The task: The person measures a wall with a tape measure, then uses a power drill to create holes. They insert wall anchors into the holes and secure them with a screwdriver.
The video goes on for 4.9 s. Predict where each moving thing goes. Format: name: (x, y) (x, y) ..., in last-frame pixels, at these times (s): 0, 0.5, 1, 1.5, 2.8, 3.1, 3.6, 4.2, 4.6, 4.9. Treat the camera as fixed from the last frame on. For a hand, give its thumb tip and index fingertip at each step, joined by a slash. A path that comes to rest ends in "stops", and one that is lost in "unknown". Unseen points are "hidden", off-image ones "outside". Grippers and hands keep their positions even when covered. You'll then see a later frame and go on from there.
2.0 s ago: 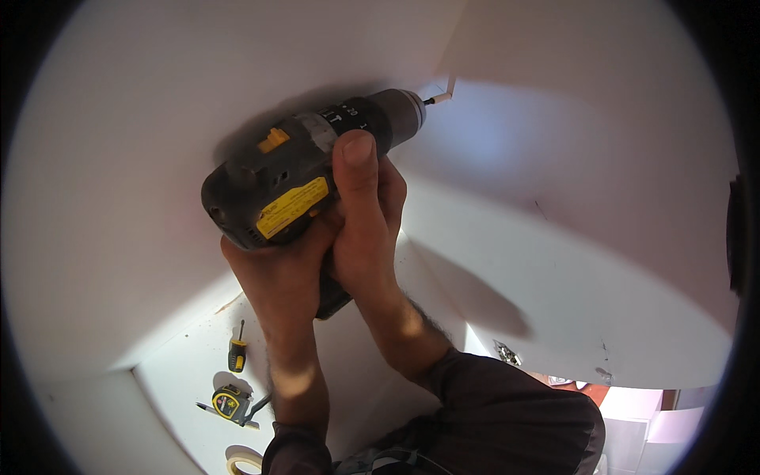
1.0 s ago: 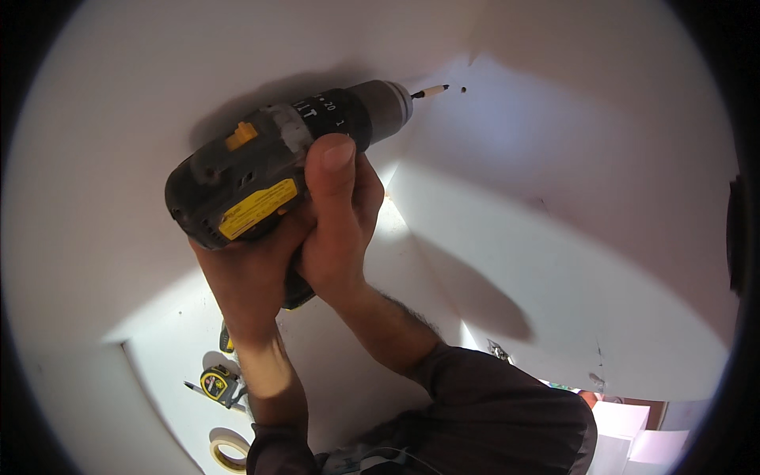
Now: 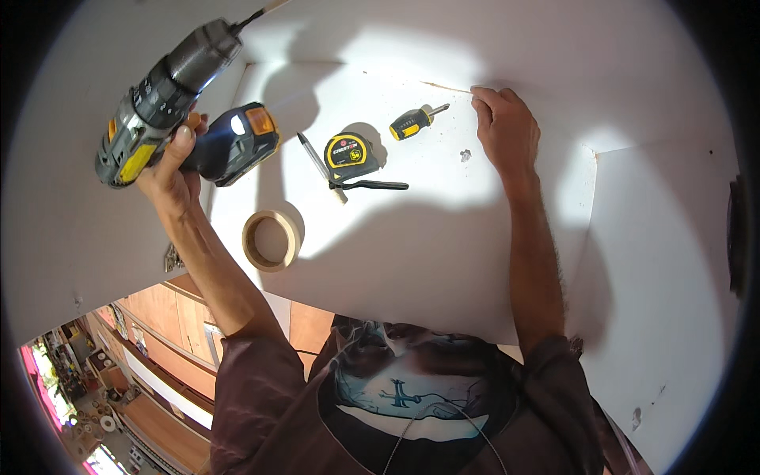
grey and yellow cordless drill: (166, 119) (187, 121) (188, 130) (233, 80) stops
thin wooden stick: (449, 88) (450, 97) (456, 94) (535, 90) (526, 91) (511, 87) (522, 82) (520, 88) (467, 142) (483, 123)
left hand: (189, 129)/(168, 100) (211, 130)/(188, 107) (206, 131)/(183, 118) (550, 107)/(545, 68) (535, 87)/(544, 68) (529, 87)/(541, 65) (531, 93)/(549, 61) (530, 78)/(528, 64) outside outside
right hand: (478, 102)/(477, 96) (478, 112)/(481, 114) (504, 116)/(498, 116) (579, 103)/(598, 92) (565, 93)/(581, 90) (560, 92)/(576, 90) (568, 87)/(584, 89) (562, 87)/(570, 66) (509, 129)/(502, 125) (465, 147)/(457, 147)

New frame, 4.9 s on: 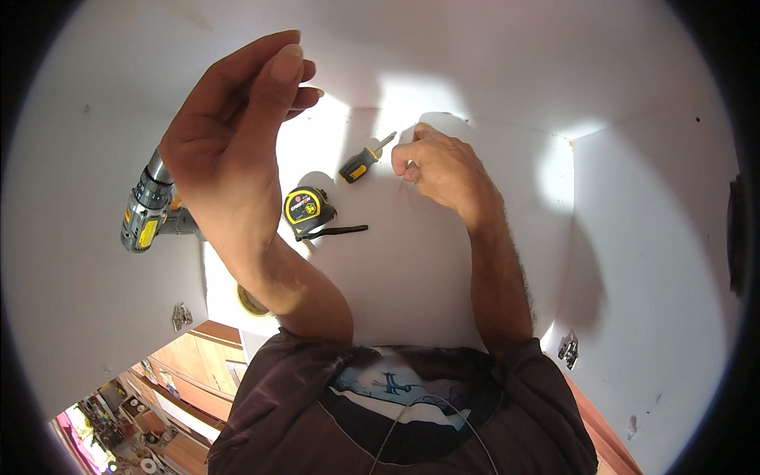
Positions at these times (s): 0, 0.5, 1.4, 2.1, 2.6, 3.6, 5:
thin wooden stick: (416, 157) (429, 116) (447, 102) (483, 112) (486, 104) (476, 101) (469, 107)
left hand: (284, 55)/(279, 34) (361, 112)/(360, 90) (404, 113)/(398, 88) (455, 110)/(449, 95) (435, 97)/(434, 80) (443, 105)/(444, 98) (438, 105)/(436, 100)
right hand: (421, 171)/(411, 174) (466, 118)/(467, 116) (477, 117)/(481, 109) (493, 123)/(502, 119) (497, 114)/(505, 109) (489, 109)/(494, 106) (479, 118)/(485, 114)

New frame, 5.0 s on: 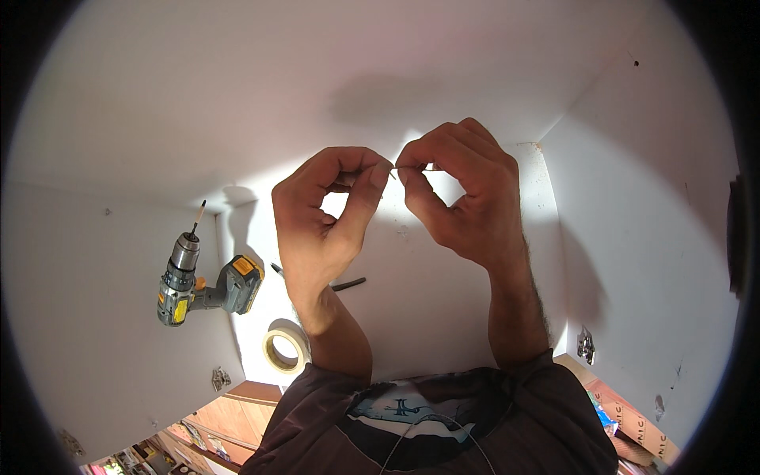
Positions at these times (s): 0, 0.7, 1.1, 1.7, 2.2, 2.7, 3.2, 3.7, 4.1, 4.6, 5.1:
thin wooden stick: (397, 167) (400, 153) (397, 157) (398, 161) (397, 149) (396, 143) (392, 156) (403, 143) (404, 151) (410, 151) (410, 148)
left hand: (375, 172)/(374, 167) (378, 160)/(379, 147) (384, 158)/(384, 160) (380, 154)/(390, 162) (386, 156)/(381, 160) (380, 146)/(381, 145) (378, 143)/(376, 149) (362, 137)/(368, 142) (386, 157)/(379, 150) (388, 154)/(384, 144) (396, 148)/(391, 139)
right hand: (412, 171)/(413, 167) (416, 156)/(421, 153) (418, 161)/(418, 160) (411, 164)/(410, 161) (413, 157)/(410, 151) (415, 150)/(409, 140) (403, 165)/(428, 175) (418, 158)/(447, 165) (421, 161)/(441, 160) (426, 160)/(428, 151) (421, 164)/(426, 162)

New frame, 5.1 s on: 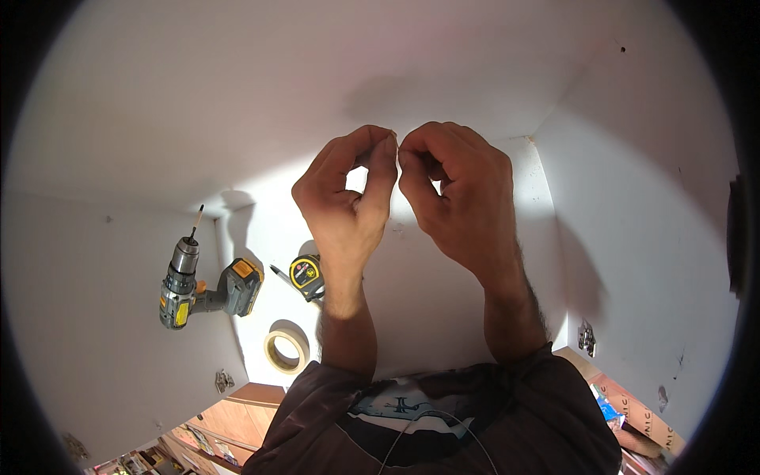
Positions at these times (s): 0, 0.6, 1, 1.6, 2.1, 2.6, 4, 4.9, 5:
thin wooden stick: (398, 145) (372, 209) (356, 251) stops
short wood splinter: hidden (334, 141) (381, 155) (391, 148) (394, 151) (390, 150) (385, 159) stops
left hand: (386, 146)/(381, 137) (328, 153)/(333, 139) (358, 157)/(364, 146) (373, 153)/(382, 147) (375, 158)/(376, 154) (372, 161)/(373, 156) (369, 163)/(365, 150) (369, 163)/(365, 160) (369, 164)/(364, 159)
right hand: (410, 161)/(415, 158) (393, 181)/(390, 171) (395, 160)/(398, 155) (401, 149)/(404, 147) (410, 152)/(405, 148) (405, 156)/(405, 153) (399, 163)/(397, 162) stops

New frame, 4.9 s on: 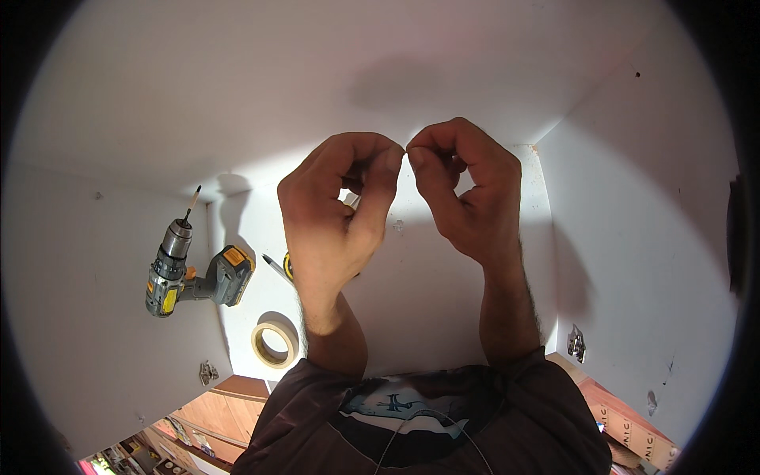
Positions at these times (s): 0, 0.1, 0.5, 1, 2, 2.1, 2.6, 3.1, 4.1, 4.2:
short wood splinter: (405, 150) (404, 151) (412, 149) (409, 144) (328, 128) hidden hidden hidden hidden hidden
left hand: (388, 155)/(383, 152) (389, 155)/(381, 151) (393, 161)/(396, 147) (386, 154)/(388, 134) (325, 127)/(333, 127) (331, 126)/(335, 125) (486, 141)/(481, 134) (618, 65)/(624, 52) (612, 96)/(617, 39) (612, 99)/(616, 40)
right hand: (414, 155)/(419, 153) (414, 156)/(419, 153) (418, 150)/(427, 149) (421, 145)/(423, 145) (437, 152)/(435, 150) (421, 174)/(416, 171) (396, 214)/(398, 208) (388, 207)/(393, 200) (387, 216)/(401, 201) (387, 215)/(401, 202)

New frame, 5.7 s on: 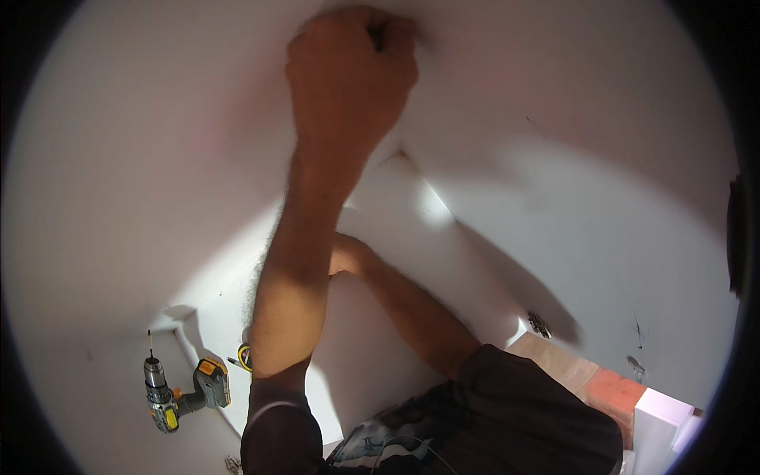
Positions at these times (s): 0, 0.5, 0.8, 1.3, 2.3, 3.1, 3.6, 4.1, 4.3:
left hand: (402, 23)/(403, 35) (400, 17)/(403, 37) (401, 14)/(399, 34) (405, 14)/(401, 32) (401, 20)/(399, 38) (383, 161)/(384, 158) (387, 167)/(387, 167) (390, 98)/(387, 102) (387, 35)/(385, 33)
right hand: (296, 277)/(307, 270) (295, 283)/(303, 275) (294, 283)/(303, 275) (294, 282)/(304, 275) (292, 280)/(300, 271) (284, 271)/(292, 269) (284, 251)/(289, 254) (290, 268)/(302, 267) (291, 271)/(306, 267)

